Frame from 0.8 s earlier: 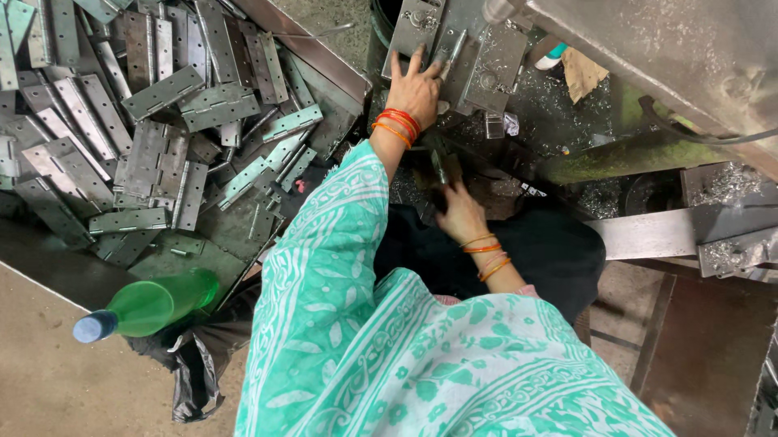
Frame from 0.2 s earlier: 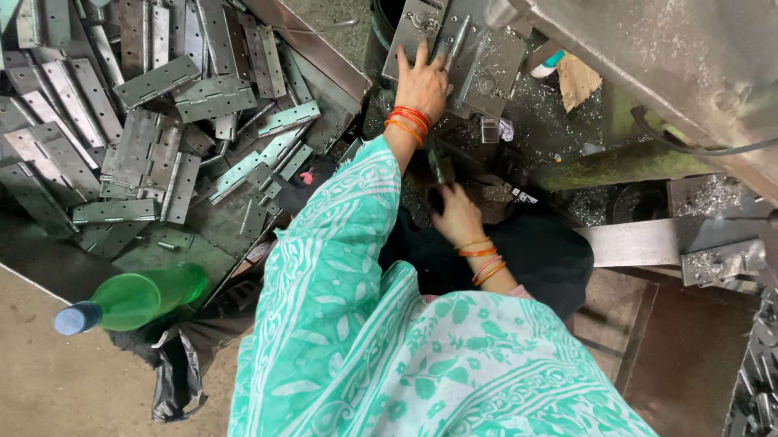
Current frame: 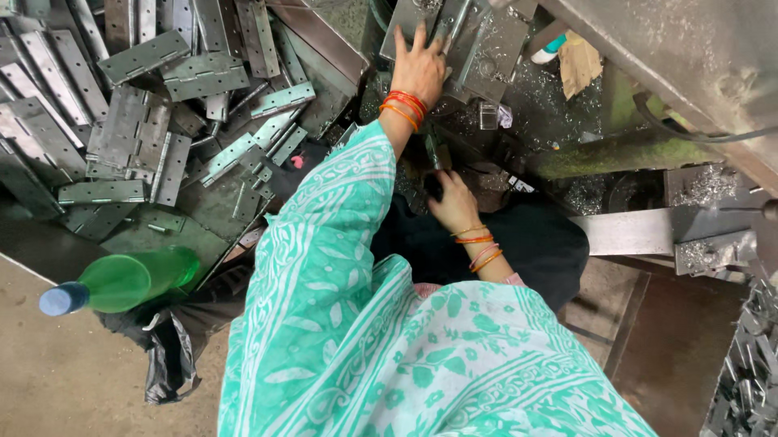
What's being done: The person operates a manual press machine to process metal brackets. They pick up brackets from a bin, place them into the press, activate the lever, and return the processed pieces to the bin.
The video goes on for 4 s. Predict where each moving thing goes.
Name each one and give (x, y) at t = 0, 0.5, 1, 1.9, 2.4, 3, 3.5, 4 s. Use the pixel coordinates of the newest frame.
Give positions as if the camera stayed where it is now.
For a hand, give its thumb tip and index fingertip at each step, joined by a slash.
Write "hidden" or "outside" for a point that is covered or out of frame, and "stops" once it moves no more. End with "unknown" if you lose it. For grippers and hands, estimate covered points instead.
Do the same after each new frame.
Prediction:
metal crank lever with black knob: (434, 161) (430, 170) (438, 153) (439, 150) (434, 170) (437, 141) stops
steel hinge bracket with holes: (457, 27) (461, 19) (465, 18) (466, 9) (469, 11) outside stops
left hand: (449, 68)/(446, 42) (447, 64)/(441, 49) (448, 56)/(452, 38) (463, 41)/(456, 19) (466, 57)/(455, 33) (270, 181)/(246, 160) (286, 143)/(283, 129) (276, 150)/(264, 131)
right hand: (430, 198)/(436, 173) (422, 200)/(428, 174) (438, 181)/(446, 157) (439, 178)/(448, 155) (425, 200)/(428, 177) (445, 168)/(450, 150) (442, 171)/(445, 153) (441, 175)/(444, 156)

